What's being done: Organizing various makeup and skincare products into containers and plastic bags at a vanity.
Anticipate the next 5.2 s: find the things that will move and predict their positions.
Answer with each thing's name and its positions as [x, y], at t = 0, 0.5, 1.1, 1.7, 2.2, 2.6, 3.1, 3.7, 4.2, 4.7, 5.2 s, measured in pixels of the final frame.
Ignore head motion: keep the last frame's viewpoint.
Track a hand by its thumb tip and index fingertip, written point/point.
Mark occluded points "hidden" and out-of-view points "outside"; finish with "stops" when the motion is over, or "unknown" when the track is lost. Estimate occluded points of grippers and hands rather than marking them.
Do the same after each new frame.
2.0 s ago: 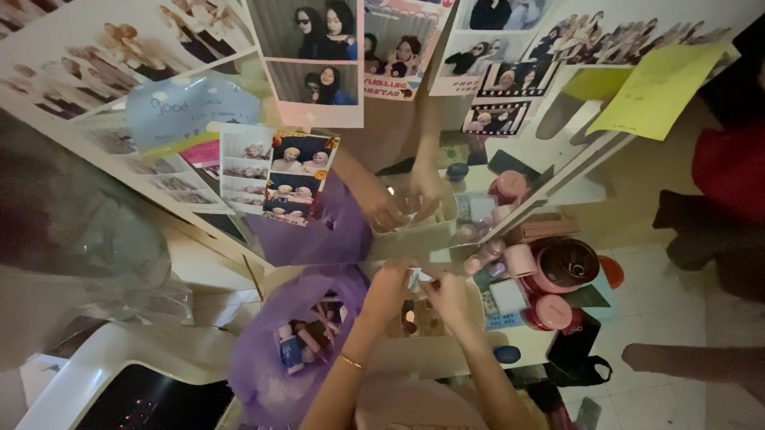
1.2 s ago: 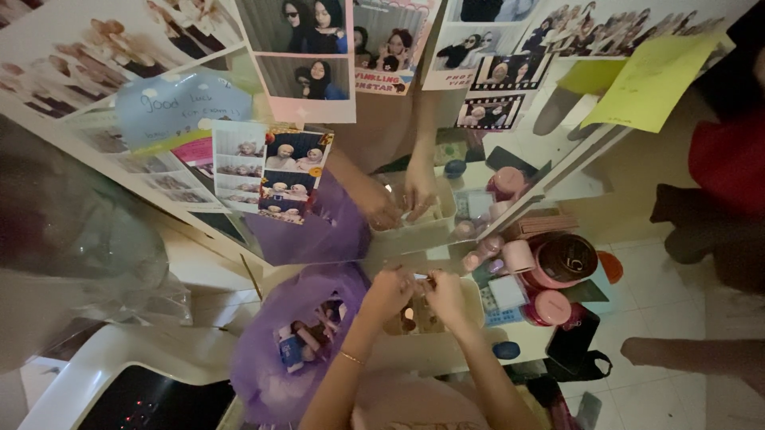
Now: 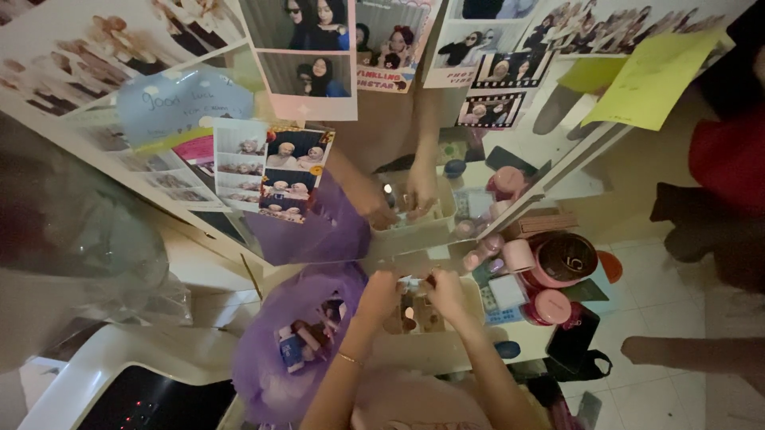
left hand: [401, 287]/[398, 283] [400, 283]/[398, 281] [399, 285]/[396, 285] [404, 284]/[400, 281] [402, 289]/[397, 289] [404, 275]/[406, 261] [339, 283]/[337, 264] [204, 352]/[197, 341] [286, 340]/[280, 332] [311, 339]/[306, 326] [302, 333]/[295, 323]
right hand: [424, 283]/[424, 277] [418, 277]/[423, 268] [419, 278]/[423, 275] [421, 282]/[424, 278] [421, 286]/[420, 280] [418, 274]/[419, 249] [365, 284]/[362, 259] [254, 329]/[247, 316] [326, 313]/[317, 297] [317, 322]/[319, 313] [336, 301]/[334, 284]

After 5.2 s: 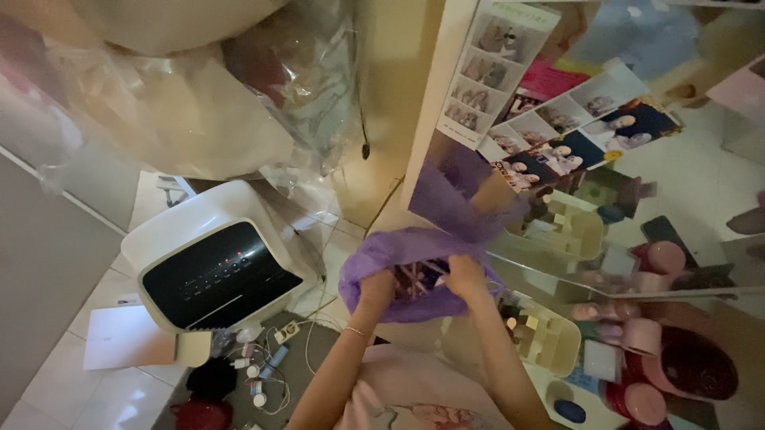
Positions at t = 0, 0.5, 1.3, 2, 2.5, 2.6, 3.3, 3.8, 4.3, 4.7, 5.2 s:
white tube with navy label: [443, 279] [438, 286] [435, 260] [502, 264] [603, 313] [611, 319] [542, 313] [539, 317] [535, 318] [532, 312] [532, 312]
left hand: [392, 283]/[389, 271] [416, 290]/[421, 274] [446, 273]/[434, 255] [509, 273]/[504, 253] [615, 328]/[617, 304] [624, 330]/[627, 309] [515, 316]/[510, 311] [529, 314]/[526, 309] [527, 317]/[520, 310] [542, 318]/[543, 304] [546, 294]/[555, 278]
right hand: [445, 277]/[448, 260] [442, 287]/[444, 281] [456, 247]/[452, 236] [537, 263]/[541, 239] [642, 320]/[651, 301] [648, 325]/[657, 308] [567, 318]/[568, 304] [554, 327]/[553, 313] [550, 329]/[551, 315] [566, 333]/[571, 304] [559, 308]/[570, 280]

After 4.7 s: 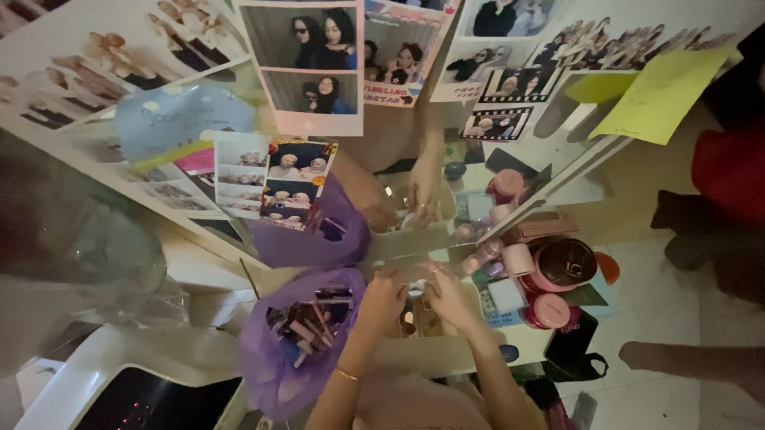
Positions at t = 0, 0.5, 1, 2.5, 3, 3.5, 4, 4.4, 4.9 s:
slim pink makeup pen: hidden hidden hidden [305, 311] [305, 311] [292, 316] [310, 297] [383, 282] [407, 286]
left hand: [405, 288]/[402, 276] [358, 279]/[356, 263] [253, 319]/[247, 301] [304, 337]/[299, 323] [299, 328]/[299, 326] [279, 315]/[276, 311] [302, 306]/[297, 297] [378, 292]/[376, 278] [401, 295]/[401, 285]
right hand: [429, 289]/[423, 262] [378, 284]/[370, 257] [283, 313]/[274, 291] [304, 293]/[311, 274] [306, 313]/[314, 290] [298, 321]/[294, 310] [316, 305]/[314, 294] [385, 293]/[382, 281] [406, 298]/[403, 272]

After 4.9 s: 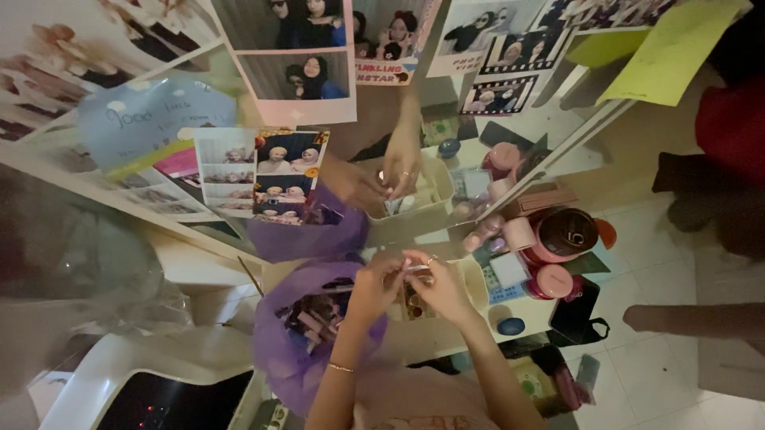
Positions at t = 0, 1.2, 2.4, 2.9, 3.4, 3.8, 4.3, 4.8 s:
left hand: [403, 275]/[401, 265] [394, 279]/[396, 270] [412, 263]/[414, 242] [510, 282]/[519, 262] [617, 356]/[630, 342] [665, 403]/[678, 391] [666, 414]/[687, 406] [636, 404]/[656, 396]
right hand: [408, 277]/[403, 252] [411, 276]/[405, 268] [426, 270]/[426, 244] [523, 290]/[542, 265] [626, 375]/[658, 362] outside/[718, 429] outside outside/[689, 425]

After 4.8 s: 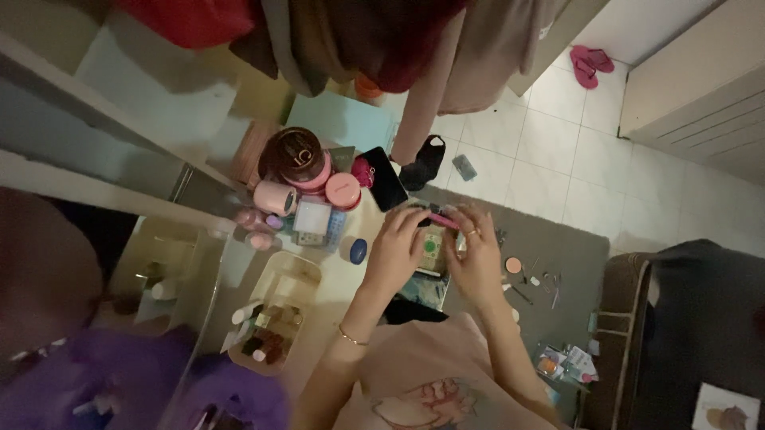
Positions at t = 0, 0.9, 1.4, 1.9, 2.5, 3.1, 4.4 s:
black makeup pencil: hidden [397, 251] [386, 266] [397, 237] [407, 239] [286, 297] [256, 389]
left hand: [421, 233]/[424, 211] [397, 275]/[397, 270] [390, 282]/[382, 286] [406, 263]/[405, 264] [382, 251]/[387, 235] [230, 331]/[234, 308] [268, 399]/[268, 400]
right hand: [447, 233]/[449, 210] [408, 300]/[414, 271] [402, 319]/[408, 290] [413, 276]/[416, 256] [418, 244]/[422, 231] [306, 302]/[299, 283] [251, 403]/[241, 404]

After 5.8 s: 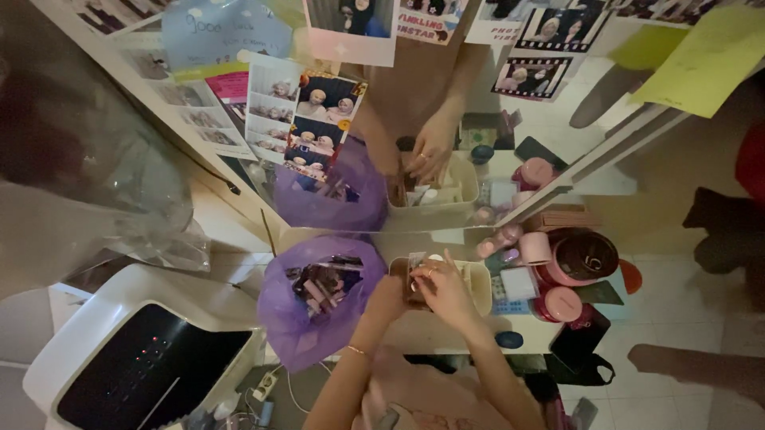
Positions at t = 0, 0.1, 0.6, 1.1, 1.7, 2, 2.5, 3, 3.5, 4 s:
black makeup pencil: hidden hidden hidden hidden hidden hidden [399, 290] [399, 274] stops
lip gloss with dark red cap: hidden hidden [437, 308] [437, 308] [437, 308] [439, 305] [427, 300] [424, 289] [412, 295] [412, 295]
left hand: [421, 304]/[409, 286] [418, 303]/[402, 289] [412, 289]/[395, 284] [413, 291]/[397, 284] [399, 304]/[392, 293] [397, 312]/[392, 288] [402, 293]/[397, 276] [346, 258]/[347, 251] [328, 292]/[323, 286] [320, 285]/[316, 287]
right hand: [420, 277]/[415, 273] [422, 277]/[417, 272] [445, 268]/[443, 260] [443, 270]/[439, 262] [447, 299]/[450, 289] [434, 312]/[436, 301] [420, 309]/[423, 297] [416, 300]/[424, 287] [331, 299]/[325, 295] [328, 301]/[312, 274]

